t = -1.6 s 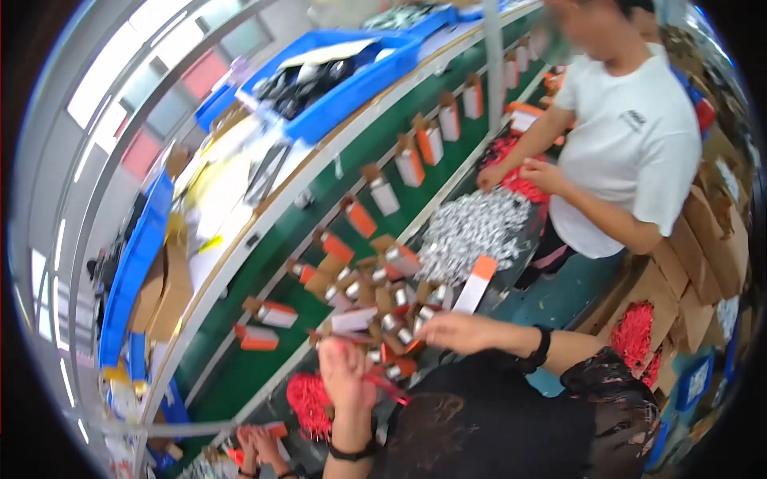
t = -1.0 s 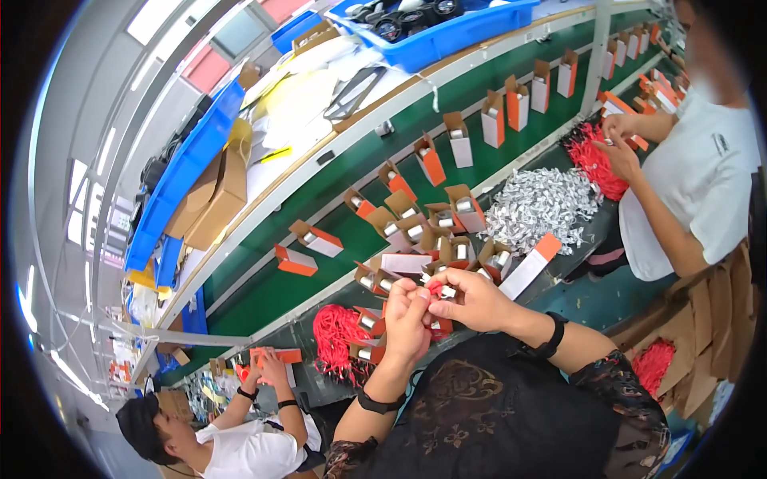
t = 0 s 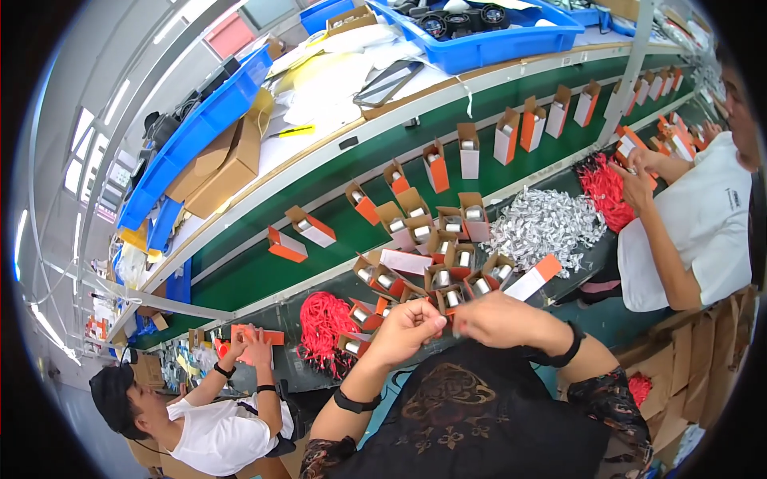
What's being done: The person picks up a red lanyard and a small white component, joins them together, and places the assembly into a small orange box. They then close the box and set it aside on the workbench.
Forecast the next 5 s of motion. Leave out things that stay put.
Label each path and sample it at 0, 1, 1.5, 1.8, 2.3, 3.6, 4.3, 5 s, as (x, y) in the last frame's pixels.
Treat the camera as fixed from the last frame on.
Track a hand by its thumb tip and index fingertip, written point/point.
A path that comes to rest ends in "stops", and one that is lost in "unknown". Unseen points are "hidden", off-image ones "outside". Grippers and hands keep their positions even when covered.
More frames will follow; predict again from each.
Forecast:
red lanyard: (448, 319) (450, 353) (385, 348) (346, 359) hidden hidden hidden hidden
small white component: (450, 320) (442, 359) (380, 346) (352, 361) hidden hidden hidden hidden
small orange and white box: (354, 345) (354, 345) (354, 345) (354, 345) (366, 335) (364, 346) (358, 343) (352, 343)
left hand: (441, 318)/(441, 320) (441, 335)/(445, 331) (390, 359)/(377, 350) (355, 363)/(346, 360) (363, 342)/(361, 339) (363, 345)/(362, 342) (381, 349)/(356, 334) (374, 342)/(353, 335)
right hand: (466, 327)/(462, 324) (451, 348)/(451, 345) (383, 341)/(383, 337) (354, 363)/(351, 354) (412, 355)/(409, 340) (374, 359)/(364, 349) (368, 355)/(363, 338) (368, 347)/(357, 333)

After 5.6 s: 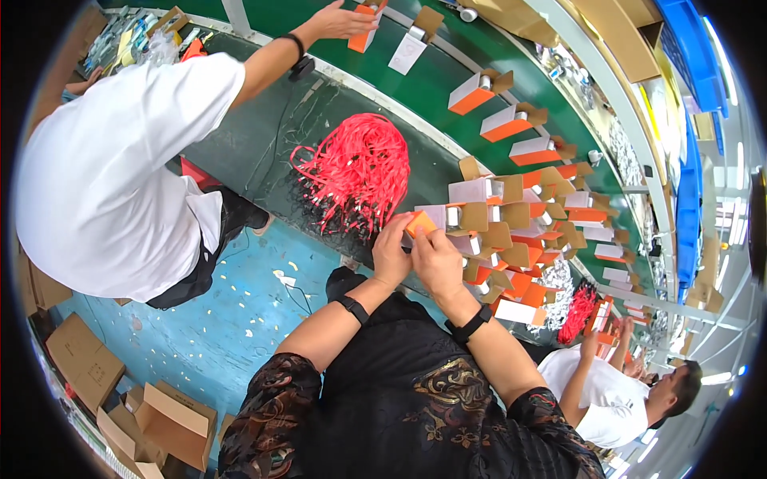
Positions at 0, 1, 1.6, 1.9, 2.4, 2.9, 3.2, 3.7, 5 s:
small orange and white box: (419, 226) (313, 152) (290, 127) (301, 138) (301, 138) (301, 138) (301, 138) (301, 138) hidden
red lanyard: hidden hidden hidden hidden hidden (415, 114) (593, 141) (625, 314) (532, 316)
left hand: (416, 239)/(410, 217) (313, 155)/(292, 128) (273, 138)/(265, 127) (334, 159)/(329, 150) (369, 145)/(355, 138) (401, 85)/(395, 86) (602, 237)/(545, 220) (607, 378)/(586, 372) (533, 323)/(522, 325)
right hand: (420, 244)/(421, 230) (473, 295)/(476, 278) (501, 336)/(505, 329) (508, 348)/(510, 343) (507, 358)/(509, 354) (505, 351)/(507, 347) (533, 334)/(537, 326) (620, 329)/(604, 340) (528, 284)/(530, 279)

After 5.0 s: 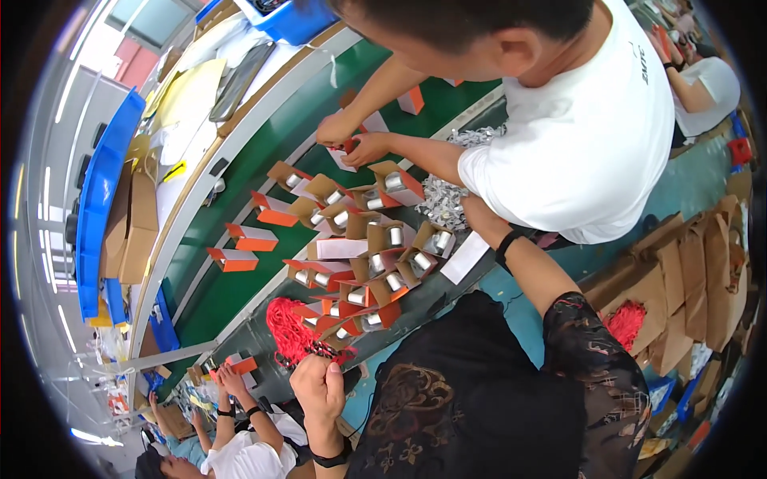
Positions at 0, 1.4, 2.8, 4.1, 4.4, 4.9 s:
red lanyard: (332, 358) (351, 343) (367, 328) (328, 338) (326, 367) (278, 295)
small white component: hidden (470, 219) (363, 310) (319, 343) (325, 371) (282, 289)
left hand: (333, 365)/(330, 373) (337, 330)/(355, 328) (359, 333)/(365, 331) (336, 351)/(332, 346) (347, 367)/(323, 354) (288, 295)/(279, 288)
right hand: (467, 201)/(464, 194) (474, 212)/(472, 211) (358, 312)/(362, 311) (328, 332)/(326, 333) (331, 356)/(332, 356) (391, 326)/(388, 317)

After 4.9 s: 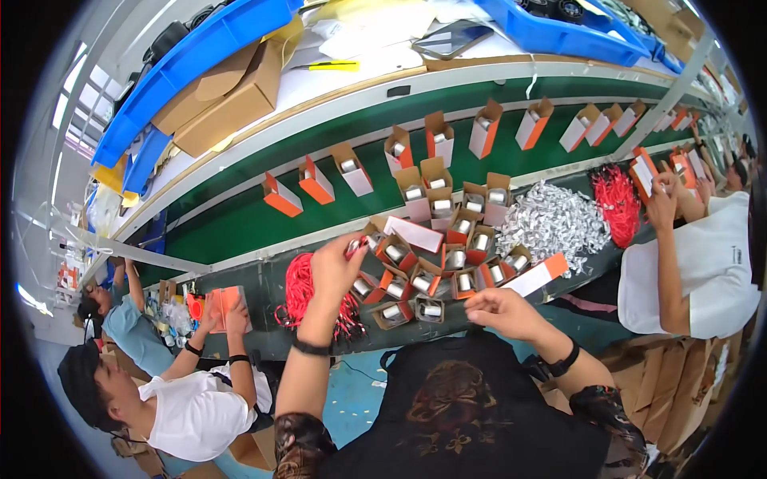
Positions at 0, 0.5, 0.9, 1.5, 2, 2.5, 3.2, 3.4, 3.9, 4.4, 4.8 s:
red lanyard: (354, 247) (374, 244) (359, 233) (335, 299) hidden hidden hidden hidden hidden hidden hidden
small orange and white box: (372, 238) (372, 238) (366, 234) (318, 330) (377, 369) (425, 358) (415, 369) (414, 366) (404, 343) (268, 293) (263, 303)
left hand: (365, 251)/(358, 239) (376, 243)/(362, 220) (354, 221)/(355, 219) (314, 305)/(320, 282) (364, 325)/(379, 305) (441, 355)/(401, 290) (431, 349)/(392, 298) (430, 347)/(389, 297) (422, 354)/(391, 311) (281, 308)/(263, 307) (295, 291)/(287, 288)
right hand: (471, 317)/(466, 309) (494, 323)/(495, 313) (480, 318)/(482, 304) (363, 332)/(344, 309) (390, 365)/(375, 306) (435, 349)/(432, 318) (415, 325)/(397, 313) (411, 322)/(396, 313) (414, 311)/(387, 279) (490, 306)/(488, 293) (512, 334)/(512, 323)

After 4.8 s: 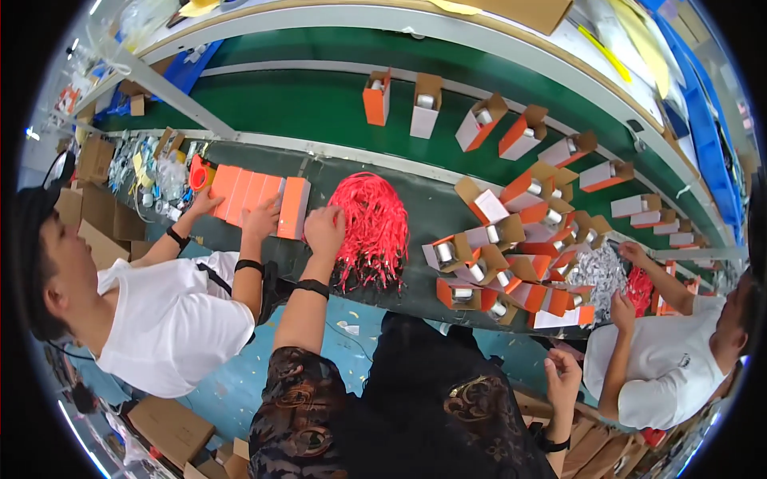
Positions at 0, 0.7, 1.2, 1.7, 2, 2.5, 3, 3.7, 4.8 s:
red lanyard: hidden hidden hidden (308, 233) (323, 467) (439, 453) (433, 426) (452, 382) (467, 369)
left hand: (339, 209)/(332, 202) (358, 178)/(354, 178) (357, 187)/(350, 186) (269, 213)/(276, 208) (322, 475)/(333, 460) (431, 468)/(431, 457) (452, 422)/(438, 402) (426, 383)/(440, 380) (428, 375)/(431, 369)
right hand: (549, 362)/(553, 353) (550, 362)/(556, 352) (553, 366)/(557, 356) (534, 342)/(536, 332) (507, 374)/(508, 366) (427, 425)/(420, 422) (411, 440)/(430, 439) (536, 359)/(511, 391) (551, 353)/(541, 370)

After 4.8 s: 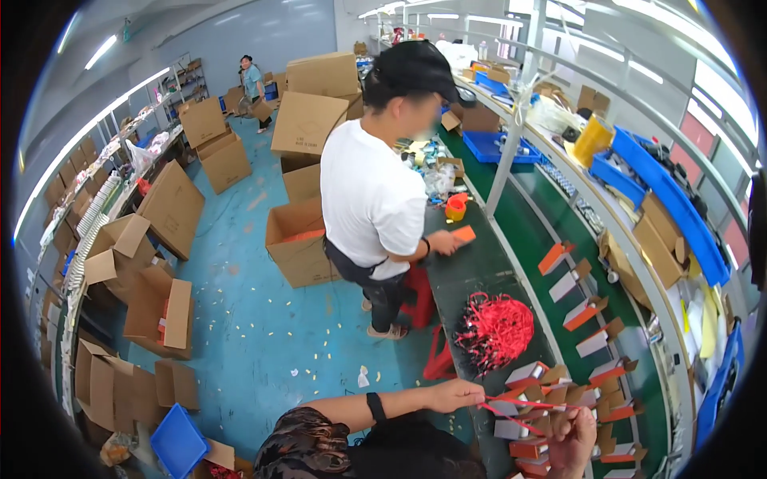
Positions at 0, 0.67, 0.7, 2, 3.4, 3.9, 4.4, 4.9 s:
red lanyard: (523, 405) (493, 453) (489, 450) hidden (565, 458) (527, 451) (515, 426) (521, 428)
left hand: (482, 402)/(476, 408) (454, 447)/(447, 443) (432, 439)/(429, 434) (238, 297)/(229, 284) (543, 469)/(564, 439) (520, 447)/(515, 444) (508, 422)/(501, 432) (514, 424)/(507, 434)
right hand: (585, 409)/(574, 416) (542, 465)/(545, 457) (538, 465)/(544, 451) (506, 460)/(518, 440) (584, 456)/(569, 463) (544, 453)/(534, 450) outside outside

